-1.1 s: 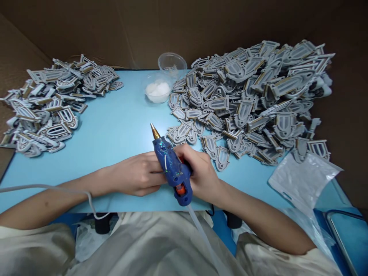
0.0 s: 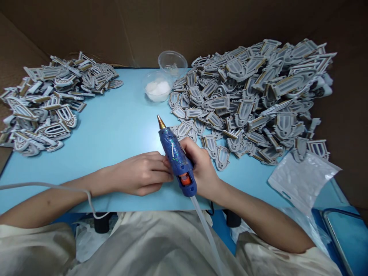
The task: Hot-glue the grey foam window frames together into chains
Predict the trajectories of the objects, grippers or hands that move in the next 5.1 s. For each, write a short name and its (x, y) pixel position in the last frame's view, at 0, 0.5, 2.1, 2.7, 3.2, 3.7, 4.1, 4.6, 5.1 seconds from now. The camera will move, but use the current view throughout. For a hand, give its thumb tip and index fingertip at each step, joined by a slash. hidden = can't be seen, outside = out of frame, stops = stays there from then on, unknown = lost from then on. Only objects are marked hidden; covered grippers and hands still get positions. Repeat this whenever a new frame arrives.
blue hot glue gun: (177, 159) (182, 156) (193, 151) (194, 142) (211, 133) (217, 122) (206, 123) (313, 170) hidden
left hand: (165, 179)/(171, 185) (163, 179)/(170, 183) (161, 175)/(166, 179) (173, 161)/(169, 161) (157, 127)/(156, 136) (172, 52)/(168, 60) (187, 50)/(177, 47) (182, 55)/(184, 26) (75, 116)/(74, 106)
right hand: (168, 166)/(179, 160) (168, 166)/(182, 158) (167, 168)/(184, 154) (167, 161)/(183, 146) (178, 145)/(186, 136) (191, 132)/(187, 142) (184, 134)/(199, 130) (297, 181)/(309, 172) unknown

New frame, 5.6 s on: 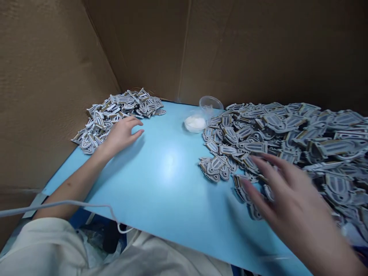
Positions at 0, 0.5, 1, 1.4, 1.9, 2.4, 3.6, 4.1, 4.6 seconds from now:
small bunch of grey foam window frames: (217, 168) (217, 168) (217, 168) (217, 168) (217, 168) (217, 168) (217, 168) (227, 160) (227, 159)
left hand: (142, 128)/(143, 126) (148, 112)/(148, 109) (148, 113)/(147, 112) (150, 155)/(149, 156) (147, 113)/(149, 111) (151, 111)/(151, 107) (167, 174)/(169, 158) stops
right hand: (225, 175)/(223, 156) (156, 110)/(148, 97) (157, 112)/(151, 107) (171, 157)/(164, 153) (160, 112)/(158, 109) (156, 107)/(151, 103) (185, 163)/(183, 161) (203, 168)/(199, 157) (205, 175)/(200, 166)

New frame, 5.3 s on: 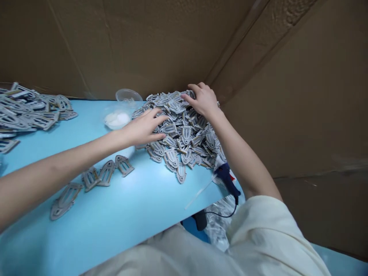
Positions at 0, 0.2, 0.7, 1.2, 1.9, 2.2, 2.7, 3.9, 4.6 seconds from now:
grey arched foam window frame: (124, 165) (124, 165) (124, 165) (122, 168) (119, 176) (127, 170) (128, 169) (123, 170) (125, 171)
grey arched foam window frame: (66, 200) (66, 200) (66, 200) (57, 207) (71, 191) (62, 198) (71, 192) stops
left hand: (163, 135)/(167, 120) (176, 123)/(184, 108) (135, 140)/(139, 135) (89, 189)/(97, 170) (91, 194)/(94, 166) (65, 207)/(57, 192) (60, 193)/(76, 195) (51, 119)/(53, 125) (57, 207)/(48, 212)
right hand: (182, 95)/(187, 88) (183, 99)/(187, 86) (178, 109)/(183, 90) (120, 179)/(113, 166) (112, 187)/(95, 173) (130, 183)/(114, 159) (131, 181)/(128, 165) (125, 174)/(124, 158) (132, 178)/(128, 164)

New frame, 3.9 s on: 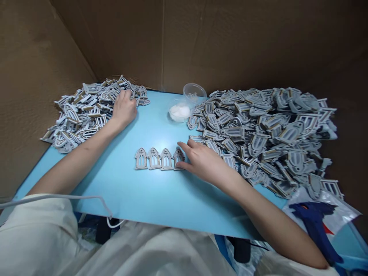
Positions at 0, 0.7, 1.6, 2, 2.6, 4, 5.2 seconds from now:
grey arched foam window frame: (179, 159) (180, 160) (188, 157) (187, 152) (186, 156) stops
grey arched foam window frame: (166, 159) (166, 159) (176, 159) (176, 154) stops
grey arched foam window frame: (154, 159) (154, 159) (163, 158) (164, 153) stops
grey arched foam window frame: (141, 159) (141, 159) (152, 158) (152, 153) (152, 149) stops
grey arched foam window frame: hidden (129, 159) (140, 157) (139, 155) (138, 151) stops
stack of translucent film panes: hidden hidden hidden hidden (177, 107) (167, 151) (162, 150)
left hand: (138, 103)/(137, 108) (132, 167)/(126, 168) (160, 168)/(160, 146) (159, 157)/(158, 135) (149, 143)/(153, 133) (174, 155)/(170, 157) (170, 152)/(163, 159)
right hand: (179, 163)/(180, 148) (183, 168)/(182, 155) (177, 170)/(182, 144) (179, 154)/(186, 137) (177, 102)/(173, 106) (169, 146)/(168, 151) (172, 136)/(176, 142)

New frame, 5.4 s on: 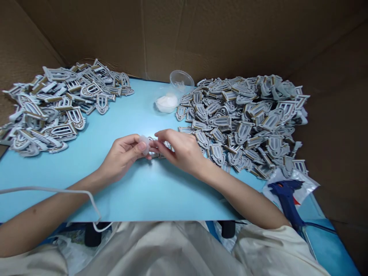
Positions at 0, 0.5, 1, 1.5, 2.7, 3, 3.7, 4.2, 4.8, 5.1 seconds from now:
stack of translucent film panes: (144, 144) (150, 145) (157, 155) hidden (158, 151) (155, 153) hidden hidden hidden hidden
translucent film pane: hidden hidden (175, 145) (175, 150) (176, 152) (176, 153) (176, 153) hidden hidden hidden
left hand: (152, 143)/(146, 152) (154, 146)/(152, 148) (157, 161)/(163, 164) (172, 167)/(177, 169) (160, 150)/(159, 153) (158, 152)/(156, 155) (161, 163)/(159, 164) (165, 174)/(162, 176) stops
right hand: (157, 139)/(159, 144) (157, 143)/(154, 139) (180, 142)/(178, 145) (181, 146)/(176, 148) (159, 150)/(162, 150) (161, 143)/(165, 144) (171, 141)/(162, 141) (167, 149)/(158, 150) (166, 148)/(158, 151) (165, 149)/(158, 146)

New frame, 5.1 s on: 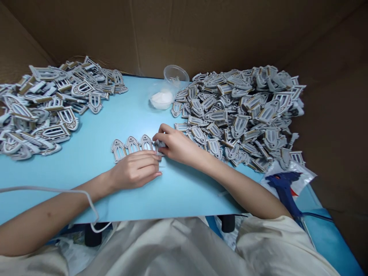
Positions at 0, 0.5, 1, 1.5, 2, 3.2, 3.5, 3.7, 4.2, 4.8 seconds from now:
stack of translucent film panes: hidden (145, 150) (148, 150) (147, 153) (147, 159) hidden hidden hidden (138, 144) (137, 143)
translucent film pane: hidden hidden hidden (153, 145) (161, 140) (146, 147) stops
left hand: (160, 171)/(161, 173) (148, 152)/(144, 161) (152, 153)/(143, 161) (150, 155)/(146, 163) (151, 163)/(145, 170) (156, 170)/(148, 178) (157, 170)/(148, 178) (152, 165)/(142, 175) (144, 146)/(130, 159) (140, 140)/(127, 156)
right hand: (161, 146)/(154, 144) (146, 151)/(150, 148) (150, 143)/(153, 144) (156, 144)/(161, 139) (159, 140)/(165, 139) (147, 145)/(144, 149) (146, 145)/(142, 146) (146, 137)/(145, 139) (135, 145)/(143, 147) (147, 133)/(152, 131)

